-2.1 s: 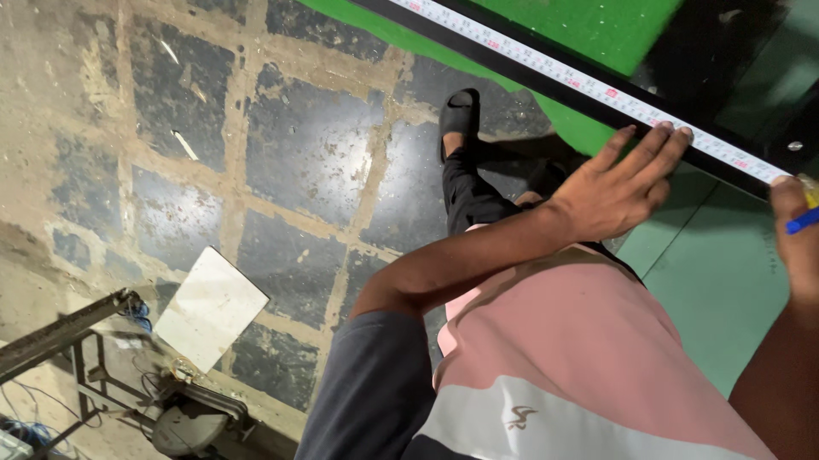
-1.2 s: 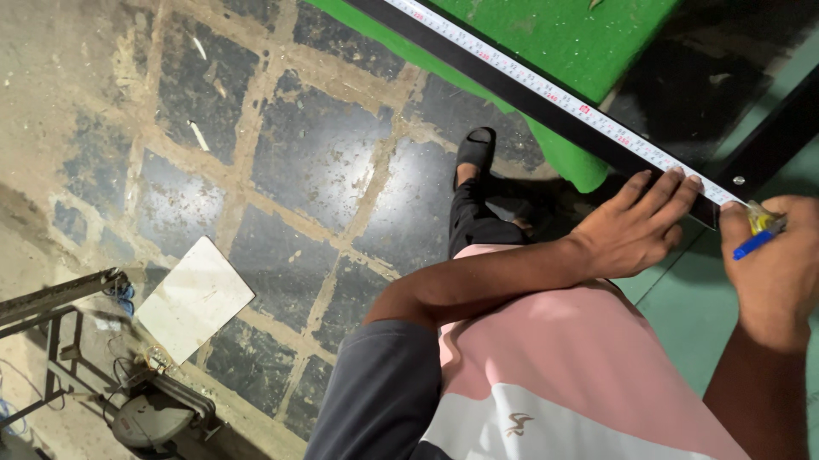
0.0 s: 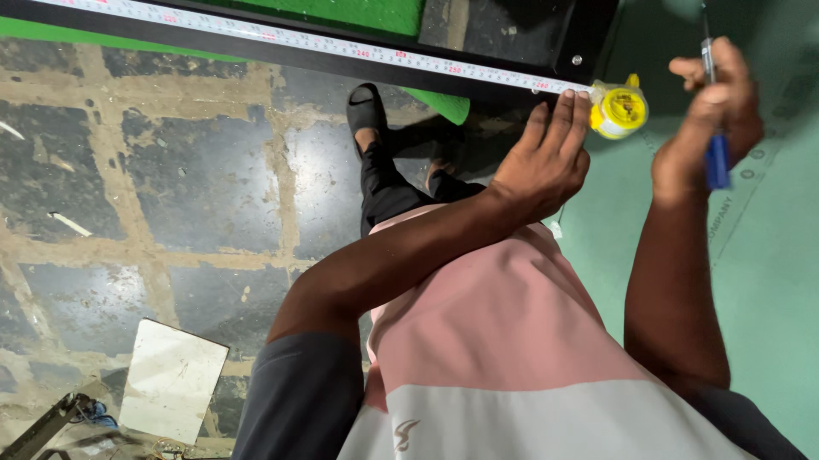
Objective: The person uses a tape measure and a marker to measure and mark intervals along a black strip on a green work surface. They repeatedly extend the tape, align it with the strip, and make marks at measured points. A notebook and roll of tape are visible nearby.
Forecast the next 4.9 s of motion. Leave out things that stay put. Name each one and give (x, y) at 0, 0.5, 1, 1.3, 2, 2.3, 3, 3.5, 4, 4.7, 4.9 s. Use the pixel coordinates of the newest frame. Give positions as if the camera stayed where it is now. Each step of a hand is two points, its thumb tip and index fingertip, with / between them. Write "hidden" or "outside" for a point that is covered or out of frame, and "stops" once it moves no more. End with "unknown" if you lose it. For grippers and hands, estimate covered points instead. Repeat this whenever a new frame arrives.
yellow tape measure: (619, 109) (642, 96) (634, 105) (634, 104) (635, 105) (598, 109) (616, 109) (612, 108) (611, 106) (629, 111) (632, 113)
marker with blue cap: (712, 96) (571, 109) (548, 94) (543, 93) (541, 94) (640, 85) (645, 109) (640, 107) (639, 105) (657, 110) (660, 112)
left hand: (574, 157)/(555, 146) (572, 174)/(571, 151) (569, 183)/(579, 151) (569, 183)/(581, 151) (567, 181)/(577, 150) (572, 168)/(561, 144) (569, 167)/(559, 141) (574, 164)/(563, 138) (572, 162)/(565, 130) (568, 161)/(557, 138) (574, 160)/(561, 142)
right hand: (712, 91)/(712, 48) (529, 92)/(532, 87) (505, 89)/(511, 82) (500, 90)/(509, 85) (502, 91)/(508, 84) (598, 41)/(595, 27) (590, 136)/(627, 90) (595, 132)/(622, 100) (599, 126)/(624, 99) (617, 134)/(642, 104) (620, 132)/(646, 105)

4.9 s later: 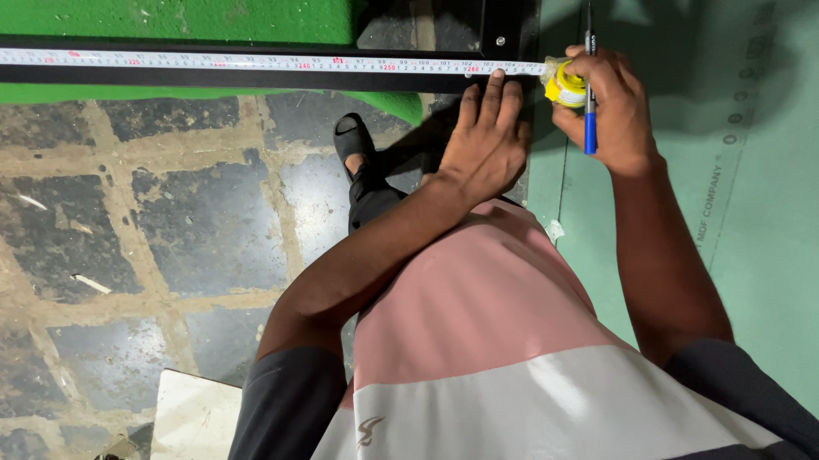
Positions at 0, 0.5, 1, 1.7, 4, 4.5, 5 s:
yellow tape measure: (566, 83) (566, 82) (564, 82) (541, 82) outside (184, 45) outside
marker with blue cap: (590, 77) (589, 77) (588, 76) (565, 76) hidden hidden hidden
left hand: (522, 137)/(509, 123) (507, 150)/(489, 143) (507, 151)/(489, 144) (516, 144)/(497, 138) outside outside (97, 176)/(100, 157)
right hand: (560, 104)/(574, 73) (559, 105)/(575, 72) (560, 102)/(575, 72) (536, 100)/(549, 65) unknown

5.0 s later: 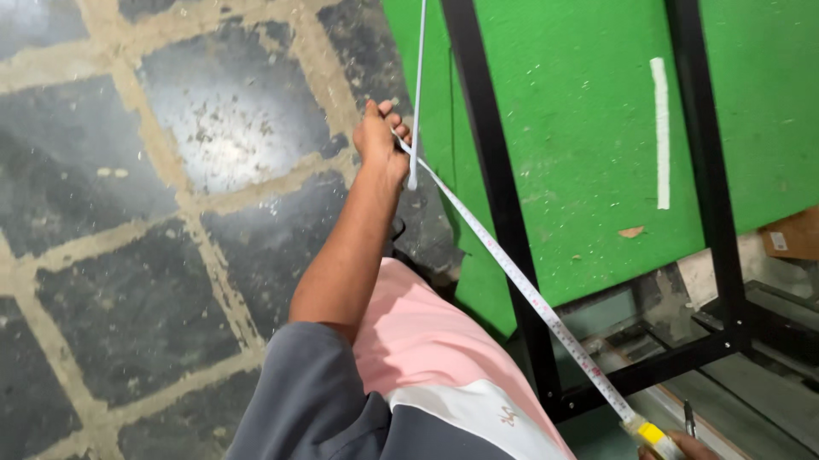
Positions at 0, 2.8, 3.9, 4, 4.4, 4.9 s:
yellow tape measure: (655, 438) (483, 285) (514, 327) (513, 324) (513, 309) (452, 229)
marker with blue cap: hidden hidden (541, 349) (541, 344) (544, 330) (639, 419)
left hand: (370, 105)/(388, 108) (248, 195)/(195, 193) (464, 277)/(463, 271) (487, 299)/(487, 299) (500, 285)/(493, 284) (461, 192)/(464, 205)

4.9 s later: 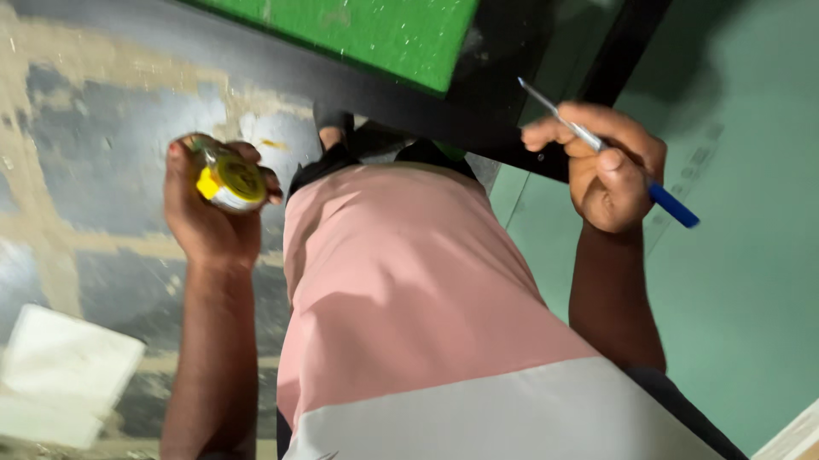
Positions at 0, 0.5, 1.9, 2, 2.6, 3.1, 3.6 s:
yellow tape measure: (230, 179) (365, 297) (428, 329) (428, 328) (422, 315) stops
marker with blue cap: (608, 151) (578, 138) (560, 139) (559, 140) (558, 140) (566, 138) (608, 128)
left hand: (168, 147)/(205, 139) (337, 289)/(349, 284) (410, 319)/(417, 324) (410, 318)/(416, 322) (404, 306)/(409, 310) stops
right hand: (608, 154)/(572, 117) (520, 135)/(519, 124) (501, 138)/(516, 133) (500, 139)/(515, 134) (502, 136)/(517, 133) (503, 138)/(520, 132) (545, 119)/(556, 111)

